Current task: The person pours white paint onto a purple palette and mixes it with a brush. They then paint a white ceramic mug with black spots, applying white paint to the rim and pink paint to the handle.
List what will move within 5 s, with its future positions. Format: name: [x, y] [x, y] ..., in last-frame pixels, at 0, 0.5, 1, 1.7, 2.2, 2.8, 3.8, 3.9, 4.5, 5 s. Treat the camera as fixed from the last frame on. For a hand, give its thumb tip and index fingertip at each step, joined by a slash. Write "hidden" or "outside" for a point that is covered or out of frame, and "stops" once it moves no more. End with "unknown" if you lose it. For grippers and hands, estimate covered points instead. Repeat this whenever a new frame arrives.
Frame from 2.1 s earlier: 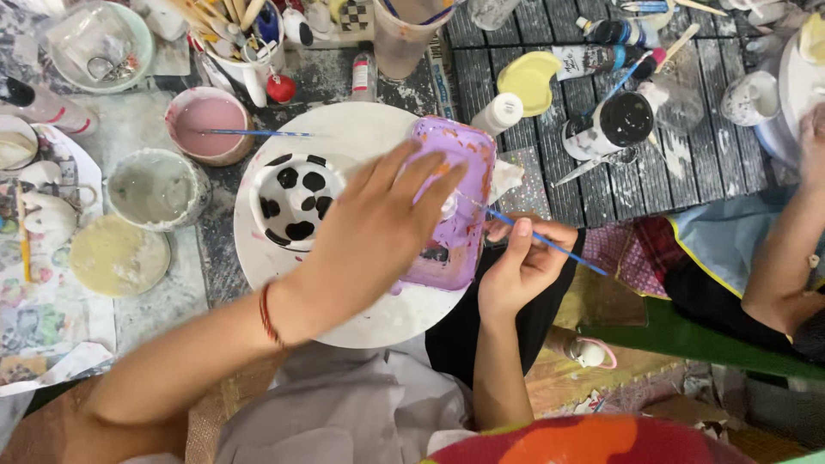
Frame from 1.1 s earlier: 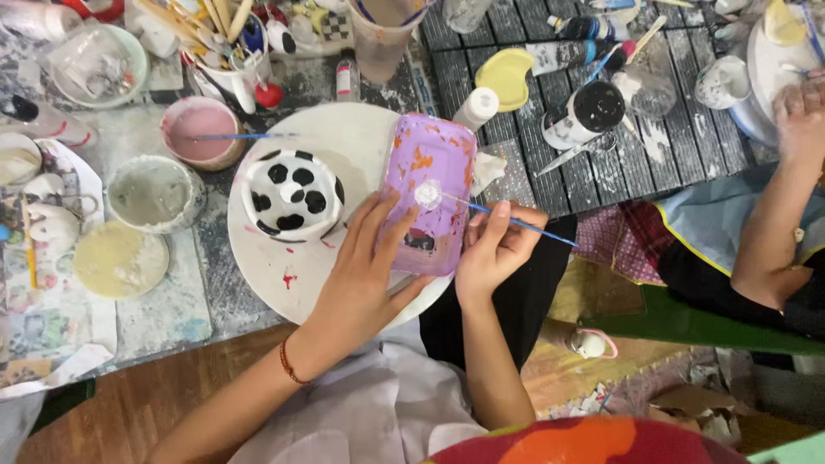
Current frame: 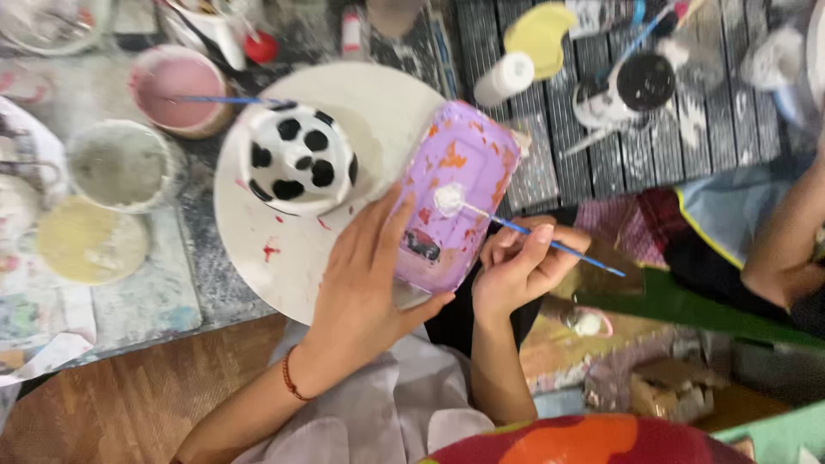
purple plastic palette tray: [451, 197] [468, 214] [482, 186] [692, 189] [687, 196] [696, 194] [697, 188] [697, 189] [688, 190] [695, 185]
thin blue paintbrush: [539, 238] [539, 253] [575, 223] [731, 268] [703, 283] [667, 282] [647, 284] [653, 278] [645, 284] [647, 278]
left hand: [444, 295]/[404, 196] [452, 314]/[414, 208] [453, 291]/[445, 174] [553, 306]/[682, 109] [542, 309]/[672, 125] [542, 306]/[687, 127] [539, 304]/[692, 122] [542, 302]/[695, 122] [537, 300]/[682, 123] [542, 297]/[686, 120]
right hand: [547, 231]/[541, 238] [526, 239]/[535, 244] [570, 203]/[567, 213] [737, 239]/[733, 252] [695, 257]/[710, 267] [651, 254]/[681, 269] [628, 249]/[657, 261] [640, 245]/[665, 260] [627, 247]/[654, 261] [631, 244]/[660, 258]

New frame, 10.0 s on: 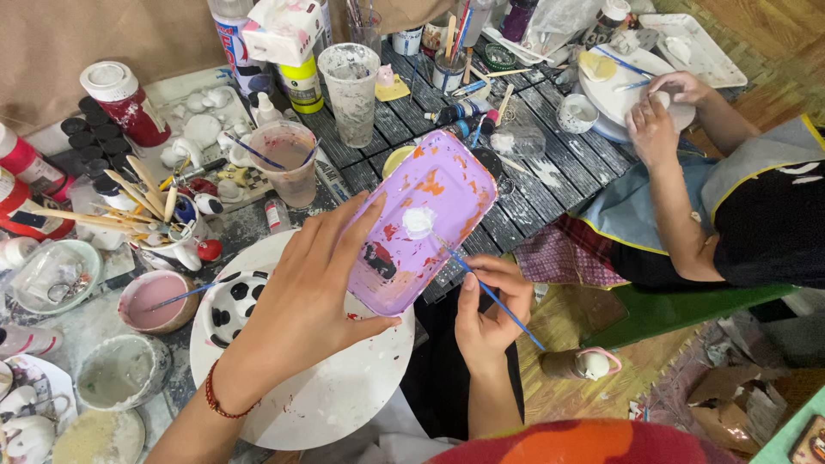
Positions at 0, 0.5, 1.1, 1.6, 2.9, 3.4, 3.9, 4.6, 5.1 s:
purple plastic palette tray: [419, 222] [419, 222] [382, 307] [352, 316] [318, 373] stops
thin blue paintbrush: [490, 293] [495, 290] [483, 264] [480, 259] [453, 279] [451, 299] [435, 281] [452, 267] [474, 285]
white ceramic mug with black spots: [235, 307] [235, 307] [235, 307] [235, 307] [259, 315] [266, 284] [336, 274] [343, 279] [336, 274]
left hand: [391, 327]/[376, 200] [388, 328]/[372, 195] [385, 394]/[397, 274] [371, 412]/[367, 279] [269, 348]/[287, 273] [293, 316]/[297, 220] [313, 256]/[350, 221] [372, 330]/[366, 216] [380, 319]/[358, 211]
right hand: [468, 272]/[486, 275] [481, 277]/[496, 279] [495, 264]/[489, 266] [490, 256]/[488, 263] [452, 274]/[452, 280] [457, 287]/[452, 286] [448, 278]/[435, 280] [483, 267]/[467, 280] [459, 321]/[460, 283]

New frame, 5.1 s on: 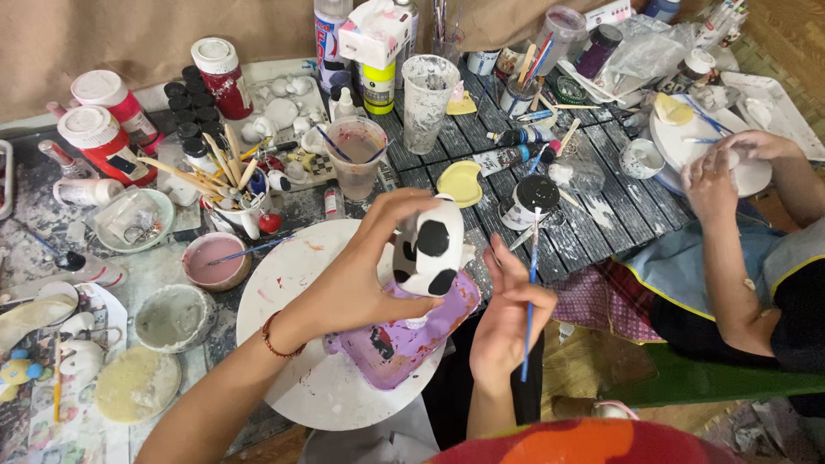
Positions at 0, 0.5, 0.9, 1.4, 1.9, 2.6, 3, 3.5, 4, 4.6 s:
thin blue paintbrush: [531, 294] [501, 274] [497, 269] hidden hidden hidden hidden hidden [487, 305] hidden
white ceramic mug with black spots: [427, 249] [434, 270] [445, 260] [509, 256] [525, 249] hidden hidden hidden [450, 233] [460, 239]
left hand: [437, 307]/[439, 202] [427, 333]/[458, 222] [459, 316]/[428, 192] [287, 217]/[420, 164] [384, 215]/[422, 200] [380, 205]/[396, 195] [361, 190]/[382, 211] [396, 218]/[379, 220] [435, 276]/[437, 190] [438, 303]/[429, 165]
right hand: [512, 324]/[516, 290] [428, 331]/[479, 281] [471, 299]/[485, 270] [562, 294]/[537, 236] [573, 290]/[550, 228] unknown

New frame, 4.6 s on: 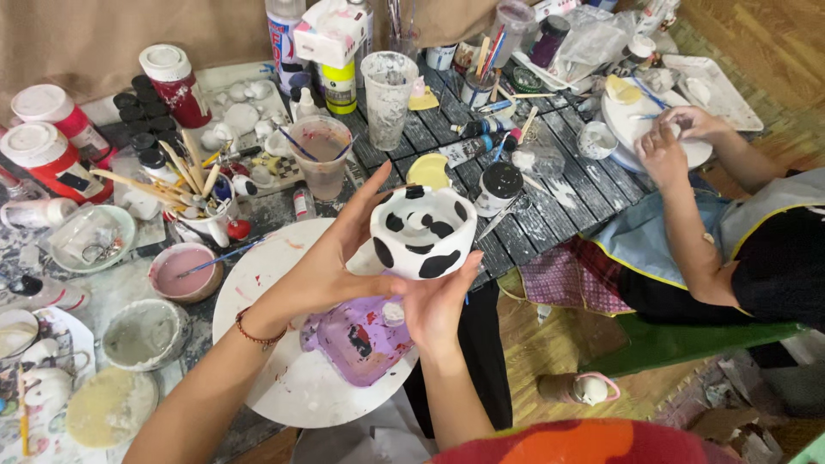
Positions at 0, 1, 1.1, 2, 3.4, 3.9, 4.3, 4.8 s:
thin blue paintbrush: hidden [453, 268] [454, 267] [513, 260] [508, 300] [509, 296] [521, 313] [511, 308]
white ceramic mug with black spots: [423, 232] [399, 228] [405, 237] [382, 220] [394, 224] [393, 224] [391, 230] [393, 233]
left hand: [405, 295]/[387, 164] [420, 278]/[362, 164] [422, 297]/[376, 173] [391, 270]/[365, 165] [413, 282]/[360, 158] [409, 282]/[360, 159] [400, 295]/[369, 161] [400, 297]/[372, 163]
right hand: [481, 253]/[445, 213] [406, 277]/[445, 256] [414, 273]/[443, 257] [545, 292]/[501, 263] [508, 300]/[510, 291] [513, 291]/[511, 291] [532, 316]/[530, 309] [513, 303]/[514, 300]

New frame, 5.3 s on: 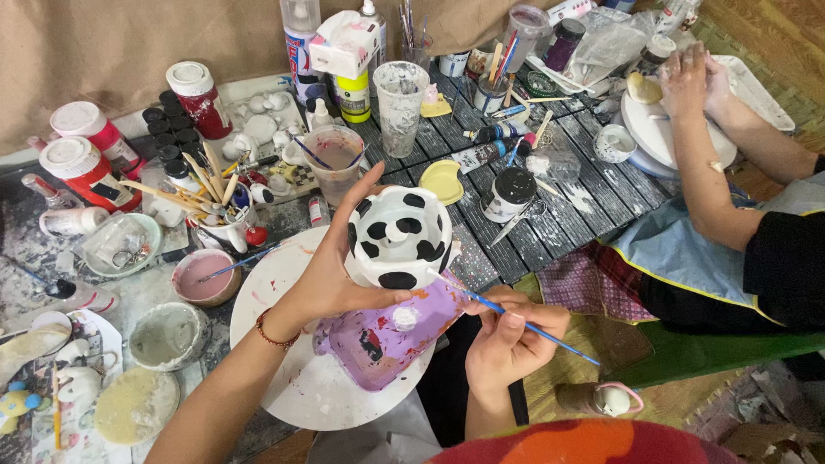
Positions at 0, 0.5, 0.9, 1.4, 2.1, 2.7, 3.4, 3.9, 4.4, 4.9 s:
thin blue paintbrush: [513, 317] [515, 318] [523, 323] [522, 319] [513, 320] [520, 318] [497, 345] [498, 348] [498, 348] [491, 352]
left hand: [408, 300]/[378, 169] [407, 300]/[377, 167] [411, 285]/[347, 170] [416, 288]/[357, 178] [415, 291]/[354, 169] [414, 298]/[361, 165] [412, 295]/[372, 168] [404, 295]/[378, 172] stops
right hand: [514, 316]/[517, 311] [516, 317]/[518, 311] [531, 318]/[533, 314] [532, 314]/[531, 313] [520, 318]/[522, 313] [533, 314]/[531, 314] [494, 347]/[514, 337] [495, 344]/[512, 335] [495, 347]/[512, 338] [485, 343]/[484, 338]

